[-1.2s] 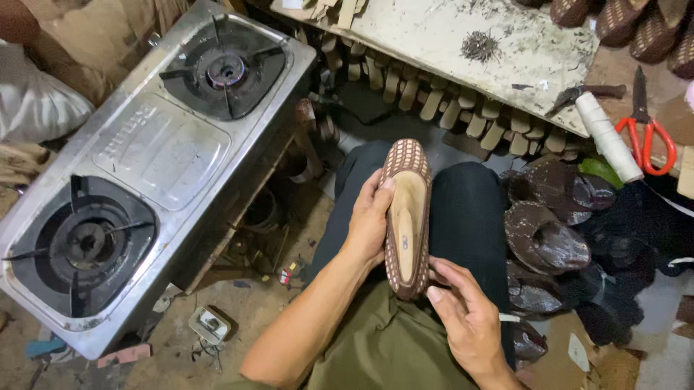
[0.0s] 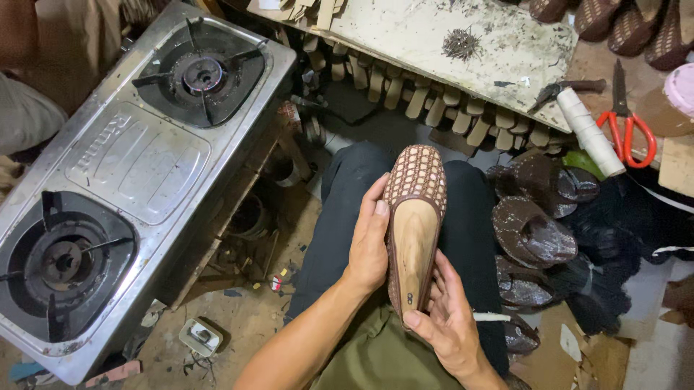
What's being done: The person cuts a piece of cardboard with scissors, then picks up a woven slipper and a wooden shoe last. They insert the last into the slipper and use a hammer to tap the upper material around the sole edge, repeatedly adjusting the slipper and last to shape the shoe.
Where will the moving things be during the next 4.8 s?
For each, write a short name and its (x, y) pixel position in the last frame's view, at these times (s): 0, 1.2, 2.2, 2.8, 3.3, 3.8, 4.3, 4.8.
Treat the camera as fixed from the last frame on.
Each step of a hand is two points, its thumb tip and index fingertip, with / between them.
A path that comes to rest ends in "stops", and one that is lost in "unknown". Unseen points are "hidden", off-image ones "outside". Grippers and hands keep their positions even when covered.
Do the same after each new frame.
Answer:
brown woven slipper on wooden last: (414, 230) (415, 240) (424, 278) (421, 263) (434, 276) (440, 292) (432, 285) (438, 279)
metal pincers with white-wrapped handles: (488, 317) (488, 317) (488, 317) (464, 344) (564, 288) (496, 303) (480, 281) (501, 279)
left hand: (382, 204)/(391, 177) (406, 203)/(394, 192) (433, 254)/(435, 200) (434, 233)/(431, 181) (451, 260)/(445, 197) (457, 275)/(453, 205) (451, 263)/(444, 198) (459, 264)/(451, 201)
right hand: (414, 311)/(434, 251) (429, 309)/(452, 244) (449, 260)/(446, 228) (461, 356)/(460, 323) (562, 316)/(541, 263) (492, 316)/(474, 313) (466, 287)/(466, 291) (494, 294)/(488, 282)

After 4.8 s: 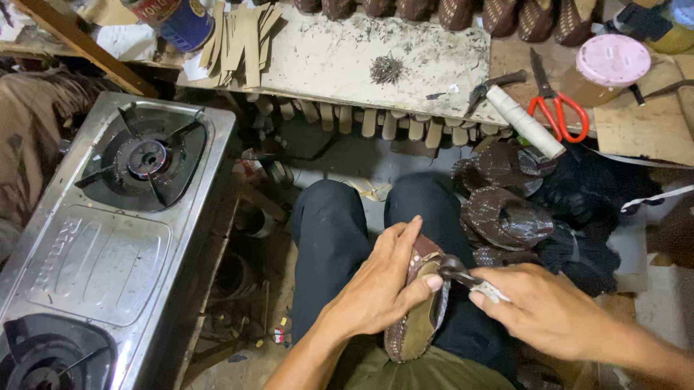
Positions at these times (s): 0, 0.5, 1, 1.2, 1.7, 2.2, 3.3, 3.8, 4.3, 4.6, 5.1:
brown woven slipper on wooden last: (418, 300) (408, 291) (384, 282) (389, 282) (381, 269) (407, 281) (416, 284) (409, 282) (405, 267) (404, 284) (417, 322)
metal pincers with white-wrapped handles: (475, 284) (466, 271) (462, 248) (452, 188) (416, 111) (459, 262) (447, 270) (438, 269) (459, 309) (474, 332) hidden
left hand: (432, 281)/(411, 220) (418, 262)/(403, 214) (370, 239)/(368, 210) (378, 242)/(378, 209) (377, 240)/(369, 200) (411, 260)/(396, 207) (416, 255)/(403, 213) (400, 257)/(386, 261) (403, 271)/(381, 226) (416, 310)/(389, 245) (415, 366)/(396, 324)
right hand: (474, 299)/(468, 286) (465, 286)/(471, 284) (457, 263)/(460, 260) (452, 203)/(466, 201) (416, 118)/(421, 126) (461, 275)/(462, 282) (436, 276)/(434, 260) (428, 274)/(429, 258) (462, 326)/(443, 303) (460, 348)/(451, 304) (414, 350)/(420, 273)

